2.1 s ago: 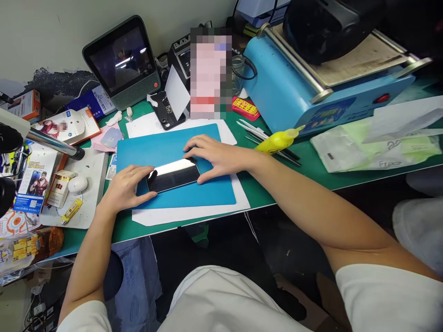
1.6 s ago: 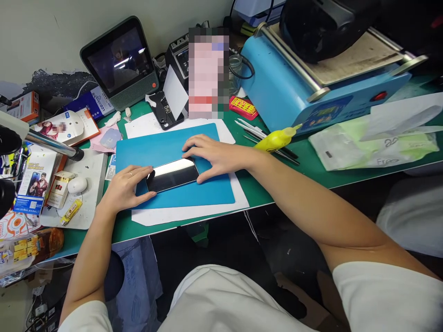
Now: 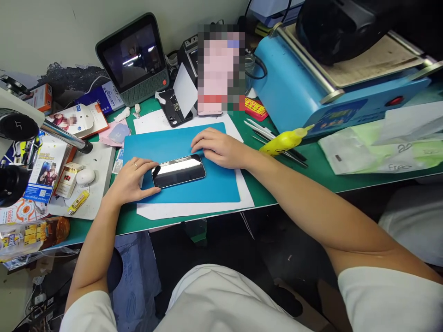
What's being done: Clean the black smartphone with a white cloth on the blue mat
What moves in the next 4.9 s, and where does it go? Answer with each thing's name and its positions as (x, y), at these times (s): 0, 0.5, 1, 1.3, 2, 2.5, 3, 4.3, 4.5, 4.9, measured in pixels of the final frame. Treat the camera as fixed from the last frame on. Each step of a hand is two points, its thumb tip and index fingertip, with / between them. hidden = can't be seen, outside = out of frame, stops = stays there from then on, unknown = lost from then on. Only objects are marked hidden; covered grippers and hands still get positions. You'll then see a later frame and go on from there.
small white cloth: hidden hidden hidden hidden (140, 170) (141, 172) (174, 175) hidden hidden hidden
left hand: (161, 188)/(160, 166) (160, 187)/(160, 167) (161, 187)/(159, 166) (156, 180)/(158, 166) (140, 172)/(140, 170) (141, 164)/(141, 167) (179, 166)/(177, 169) (155, 171)/(155, 178) (151, 168)/(151, 174) (150, 169)/(150, 173)
right hand: (203, 150)/(191, 157) (204, 150)/(195, 159) (203, 155)/(200, 166) (203, 152)/(194, 161) (200, 155)/(195, 165) (198, 144)/(187, 150) stops

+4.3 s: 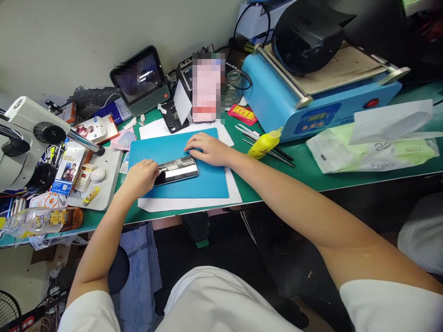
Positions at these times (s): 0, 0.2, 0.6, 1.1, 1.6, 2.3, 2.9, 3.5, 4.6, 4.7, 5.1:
small white cloth: hidden hidden hidden hidden hidden (146, 171) (163, 174) (165, 172) (162, 168) (168, 171) (174, 164)
left hand: (156, 170)/(155, 176) (152, 168)/(153, 173) (152, 168)/(152, 173) (151, 167)/(153, 171) (150, 166)/(152, 170) (143, 162)/(144, 167) (158, 164)/(161, 170) (161, 173)/(164, 162) (182, 193)/(174, 168) (185, 198)/(178, 171) (194, 190)/(184, 165)

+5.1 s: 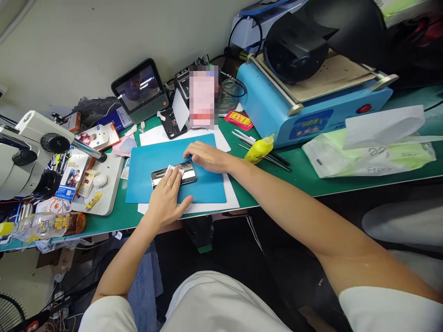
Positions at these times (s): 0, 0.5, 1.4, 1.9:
left hand: (192, 196)/(183, 171) (192, 196)/(181, 170) (194, 194)/(179, 171) (184, 188)/(179, 172)
right hand: (193, 159)/(185, 164) (193, 158)/(184, 164) (188, 162)/(180, 162) (179, 175)/(177, 175)

